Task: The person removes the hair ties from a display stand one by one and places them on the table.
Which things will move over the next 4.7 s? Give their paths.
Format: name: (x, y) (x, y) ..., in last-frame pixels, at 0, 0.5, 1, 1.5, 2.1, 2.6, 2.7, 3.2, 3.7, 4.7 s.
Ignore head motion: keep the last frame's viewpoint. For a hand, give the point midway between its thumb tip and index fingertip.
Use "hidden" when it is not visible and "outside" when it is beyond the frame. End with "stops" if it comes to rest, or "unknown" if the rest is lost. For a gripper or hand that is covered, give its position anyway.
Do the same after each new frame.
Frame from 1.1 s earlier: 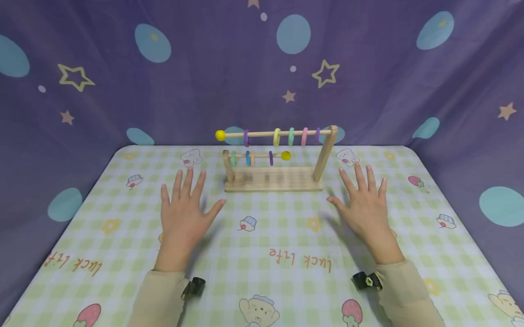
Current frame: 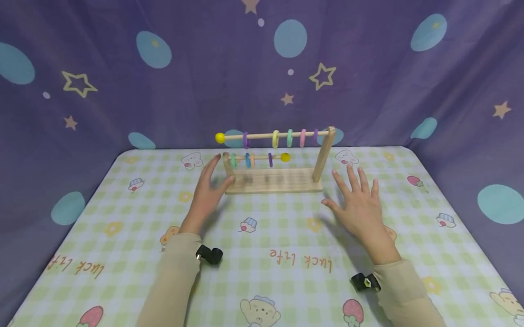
right hand: (320, 185) (320, 185) (321, 183) (323, 180) (298, 176) (279, 168) (277, 168) (267, 166) stops

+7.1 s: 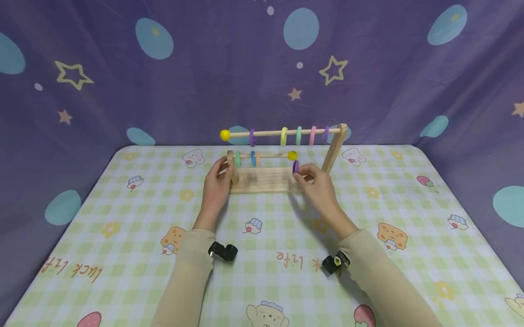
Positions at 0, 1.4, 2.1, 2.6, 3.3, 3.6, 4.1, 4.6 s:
dark purple hair tie: (296, 167) (264, 186) (254, 196) (248, 200) (246, 203) (245, 209) stops
right hand: (287, 174) (259, 191) (250, 200) (244, 203) (242, 207) (242, 207) (242, 201) (244, 189)

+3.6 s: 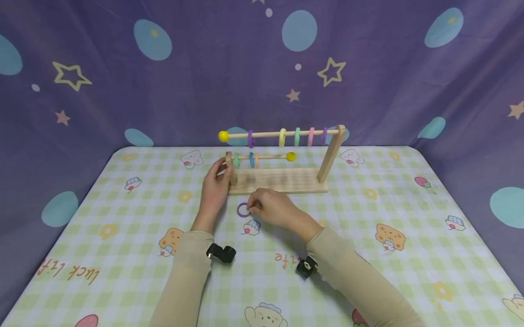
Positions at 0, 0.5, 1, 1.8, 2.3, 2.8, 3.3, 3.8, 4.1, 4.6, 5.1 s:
peach hair tie: (256, 161) (256, 161) (256, 161) (256, 161) (256, 161) (256, 161) (256, 160) (256, 160) (260, 160) (267, 159) (275, 158)
right hand: (240, 208) (240, 202) (243, 190) (251, 172) (251, 168) (250, 167) (248, 167) (248, 166) (252, 164) (259, 163) (267, 163)

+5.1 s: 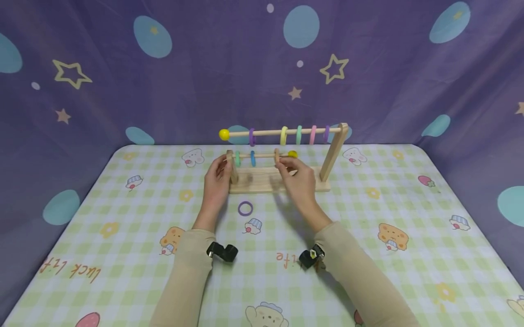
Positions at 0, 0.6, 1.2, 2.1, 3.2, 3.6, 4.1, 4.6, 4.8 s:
peach hair tie: (277, 156) (286, 156) (291, 155) (299, 156) (285, 181) (277, 189) (267, 197) (264, 203) (263, 204)
right hand: (268, 162) (277, 161) (283, 160) (290, 163) (278, 186) (271, 193) (262, 202) (259, 208) (259, 210)

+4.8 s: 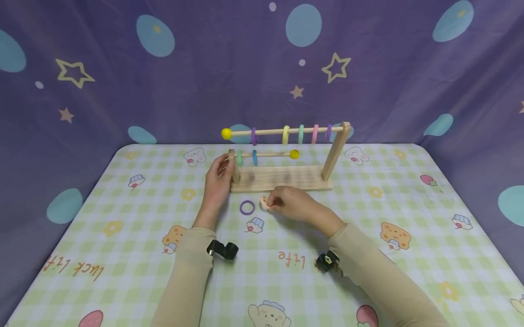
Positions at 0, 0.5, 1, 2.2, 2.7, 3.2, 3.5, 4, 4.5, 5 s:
blue hair tie: (255, 158) (255, 158) (255, 158) (255, 158) (254, 158) (255, 158) (257, 158) (264, 157) (272, 156) (277, 155)
right hand: (260, 209) (259, 204) (257, 188) (249, 165) (247, 165) (247, 167) (251, 166) (258, 164) (265, 163) (270, 163)

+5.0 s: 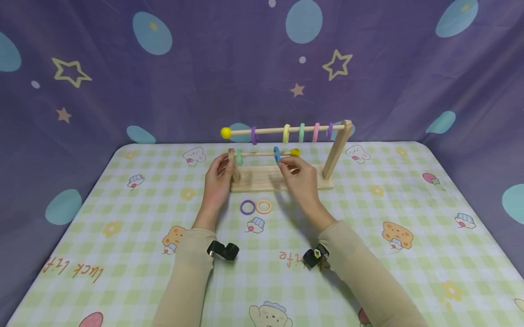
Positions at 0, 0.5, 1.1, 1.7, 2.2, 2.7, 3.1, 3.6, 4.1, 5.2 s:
blue hair tie: (278, 154) (283, 155) (291, 154) (294, 153) (298, 154) (303, 155) (301, 164) (296, 174) (290, 188) (283, 200)
right hand: (270, 162) (276, 162) (281, 161) (285, 161) (289, 161) (293, 163) (294, 170) (292, 180) (288, 191) (282, 204)

